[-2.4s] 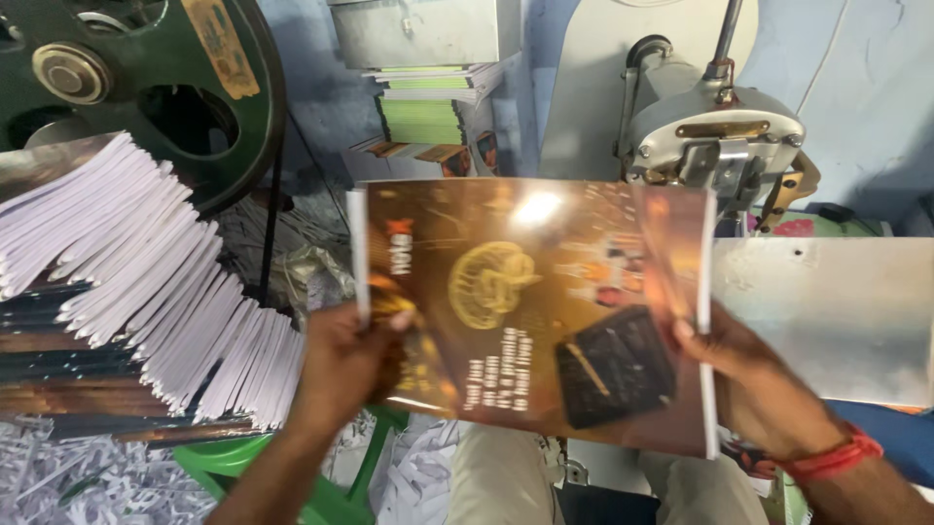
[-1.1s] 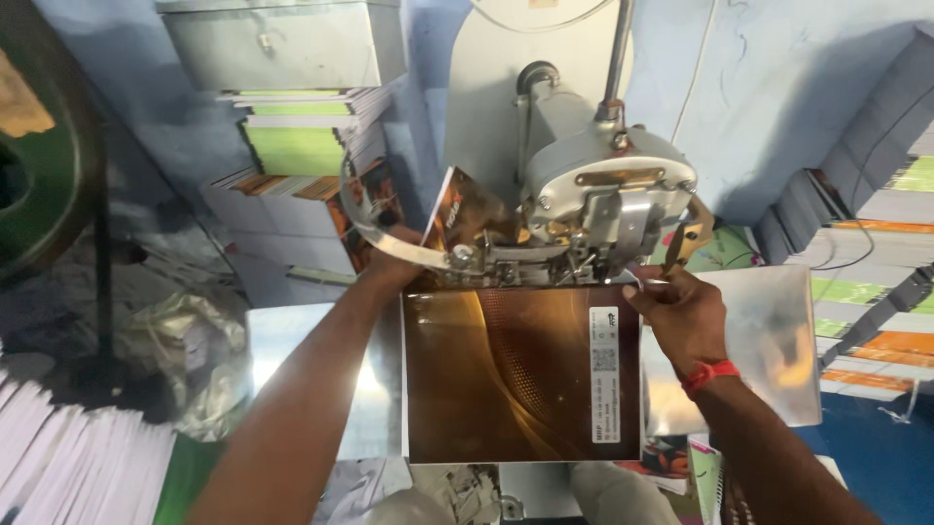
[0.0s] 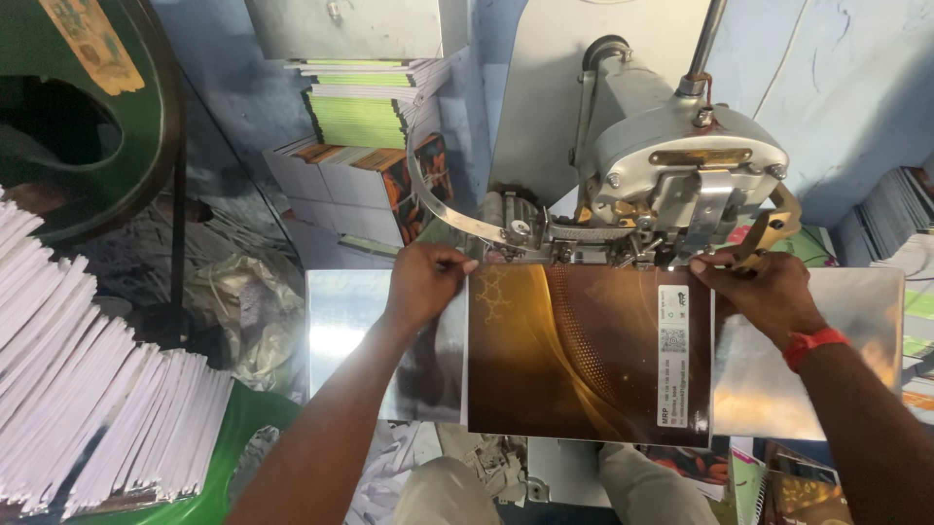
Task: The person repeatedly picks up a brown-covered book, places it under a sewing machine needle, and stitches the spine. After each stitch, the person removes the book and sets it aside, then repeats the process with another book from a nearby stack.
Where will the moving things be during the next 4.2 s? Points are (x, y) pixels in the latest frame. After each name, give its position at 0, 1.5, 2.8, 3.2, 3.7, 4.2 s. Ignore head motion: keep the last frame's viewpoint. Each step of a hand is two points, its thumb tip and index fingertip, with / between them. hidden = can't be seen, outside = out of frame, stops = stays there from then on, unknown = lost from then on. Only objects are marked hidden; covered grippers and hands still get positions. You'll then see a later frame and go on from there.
brown glossy notebook: (588, 353) (587, 346) (582, 348) (582, 354) (623, 356) (675, 357)
left hand: (473, 263)/(467, 262) (470, 272)/(460, 265) (455, 266)/(453, 256) (449, 270)/(447, 260) (491, 274)/(491, 263) (535, 285)/(533, 261)
right hand: (702, 273)/(702, 265) (685, 272)/(687, 262) (671, 267)/(676, 262) (672, 267)/(670, 264) (710, 265)/(718, 269) (761, 267)/(757, 270)

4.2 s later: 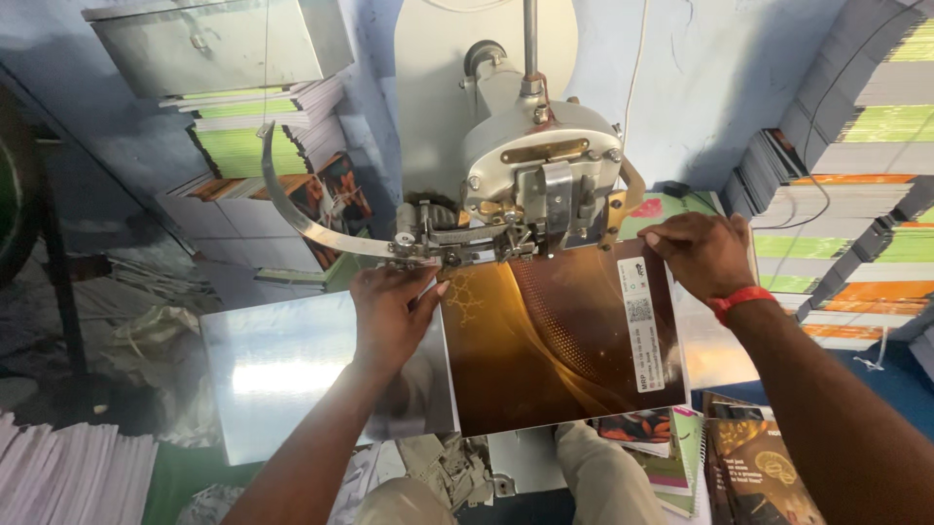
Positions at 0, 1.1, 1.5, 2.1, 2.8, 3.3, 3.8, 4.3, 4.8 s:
brown glossy notebook: (562, 337) (619, 330) (634, 337) outside (732, 460) stops
left hand: (442, 288)/(437, 265) (506, 294)/(491, 263) (502, 298)/(488, 260) (495, 306)/(481, 261) (473, 320)/(466, 275) (140, 339)/(129, 287) outside outside (114, 475)/(114, 428)
right hand: (649, 239)/(647, 242) (616, 264)/(624, 255) (642, 282)/(642, 263) outside (803, 309)/(800, 313) (656, 242)/(653, 239) (524, 318)/(528, 307) (443, 338)/(444, 310) (176, 306)/(179, 290)

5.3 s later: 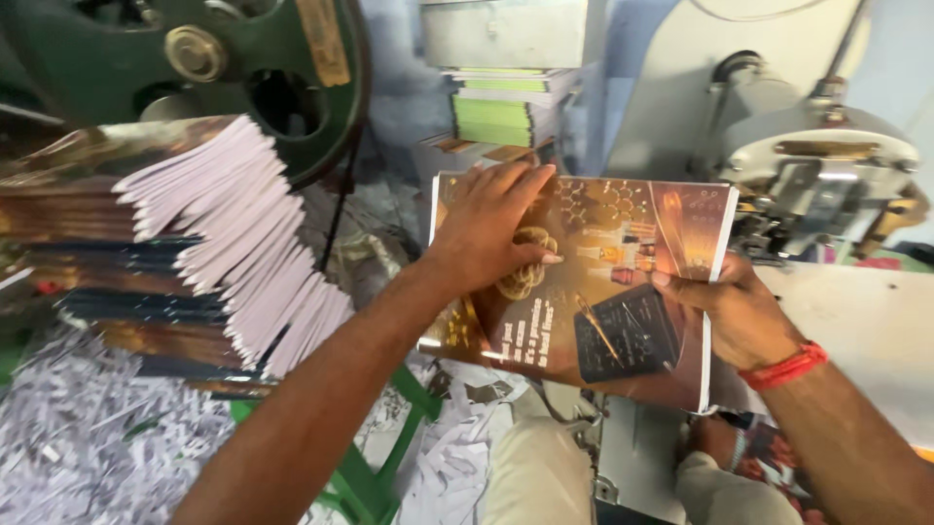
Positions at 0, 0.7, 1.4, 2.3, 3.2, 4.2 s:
brown glossy notebook: (576, 284) (681, 325) (659, 330) (445, 275) (523, 283) (673, 344)
left hand: (553, 259)/(547, 162) (587, 307)/(600, 276) (535, 301)/(526, 289) (353, 253)/(353, 253) (454, 221)/(446, 216) (601, 234)/(593, 237)
right hand: (667, 289)/(651, 246) (765, 336)/(760, 318) (765, 333)/(743, 289) (546, 274)/(543, 289) (616, 271)/(620, 275) (809, 276)/(827, 291)

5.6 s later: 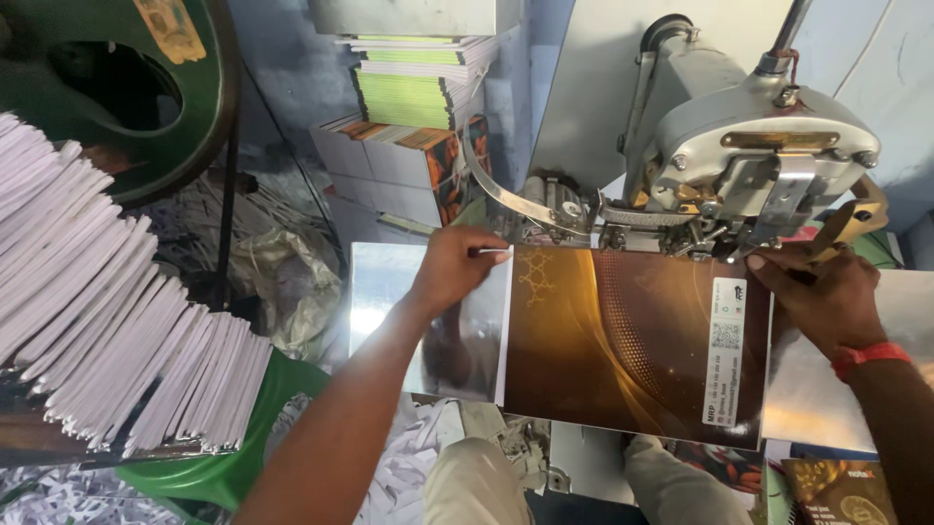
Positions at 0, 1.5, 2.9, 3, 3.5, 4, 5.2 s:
brown glossy notebook: (636, 343) (635, 344) (625, 342) (626, 342) (638, 341) (700, 347) (781, 355)
left hand: (508, 257)/(506, 252) (518, 251)/(513, 236) (507, 252)/(508, 241) (506, 251)/(506, 239) (521, 252)/(520, 241) (579, 267)/(582, 243) (645, 285)/(646, 249)
right hand: (757, 268)/(761, 257) (749, 269)/(756, 264) (745, 269)/(742, 262) (745, 268)/(741, 262) (755, 264)/(759, 266) (827, 265)/(816, 266) (908, 268)/(896, 271)

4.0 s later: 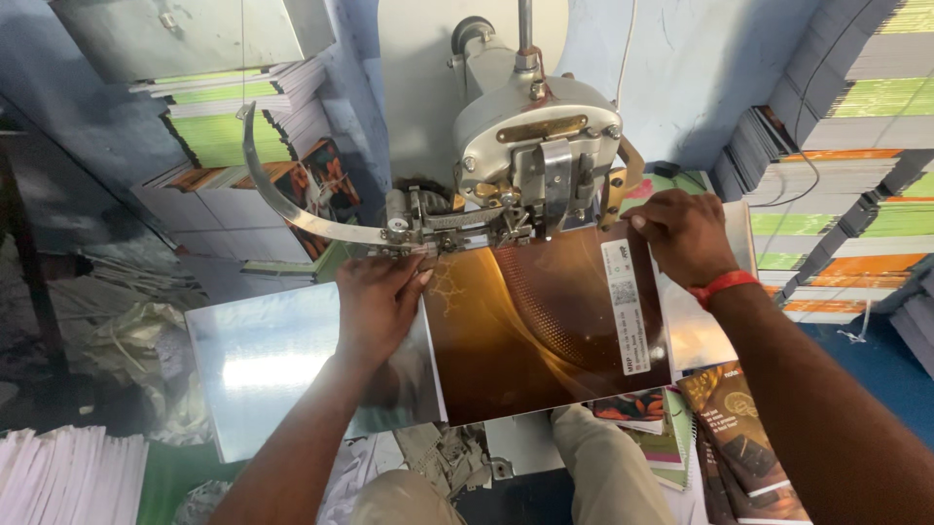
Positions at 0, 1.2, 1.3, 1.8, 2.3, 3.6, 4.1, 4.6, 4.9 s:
brown glossy notebook: (544, 324) (611, 311) (616, 309) (618, 309) (721, 285) (781, 459) stops
left hand: (426, 275)/(423, 251) (490, 277)/(482, 243) (498, 277)/(485, 244) (501, 279)/(487, 245) (492, 282)/(472, 237) (489, 285)/(474, 243) (341, 312)/(339, 276) outside outside
right hand: (638, 219)/(632, 221) (697, 207)/(691, 210) (705, 205)/(698, 205) (625, 240)/(621, 226) (749, 219)/(761, 200) (851, 262)/(845, 258) (743, 195)/(744, 173) (463, 284)/(456, 251) (387, 357)/(378, 317)

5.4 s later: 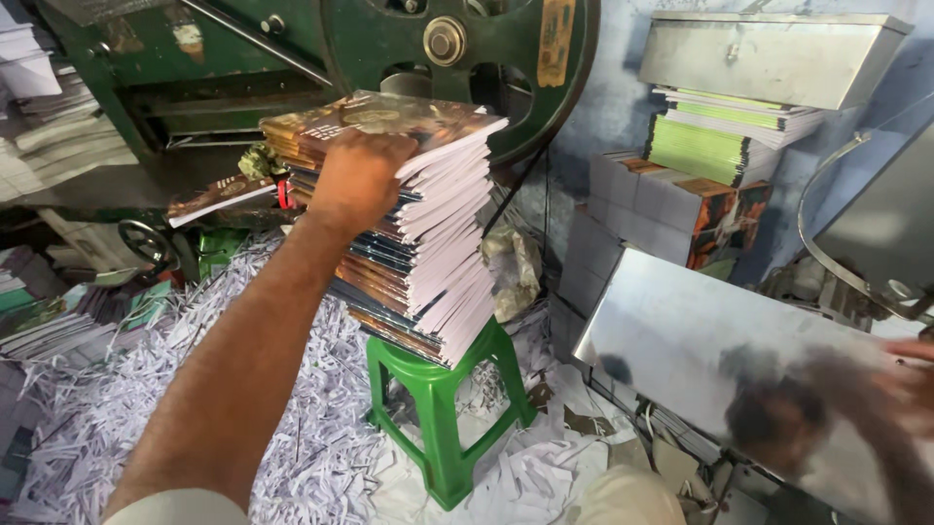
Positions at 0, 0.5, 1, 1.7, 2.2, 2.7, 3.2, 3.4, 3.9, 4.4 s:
brown glossy notebook: (391, 124) (484, 163) (720, 264) (908, 391) (847, 391) (684, 264) (608, 302) (651, 311) (826, 386) (865, 453)
left hand: (397, 173)/(412, 148) (528, 229)/(532, 191) (711, 413)/(747, 328) (824, 330)/(842, 294) (652, 350)/(660, 342) (548, 264)/(548, 255) (517, 253)/(519, 250) (567, 252)/(563, 247) (745, 271)/(741, 264) (804, 293)/(801, 287)
right hand: (775, 355)/(761, 324) (664, 203)/(613, 227) (794, 311)/(799, 283) outside outside (860, 409)/(823, 363) (717, 343)/(709, 343) (753, 351)/(747, 357) outside outside

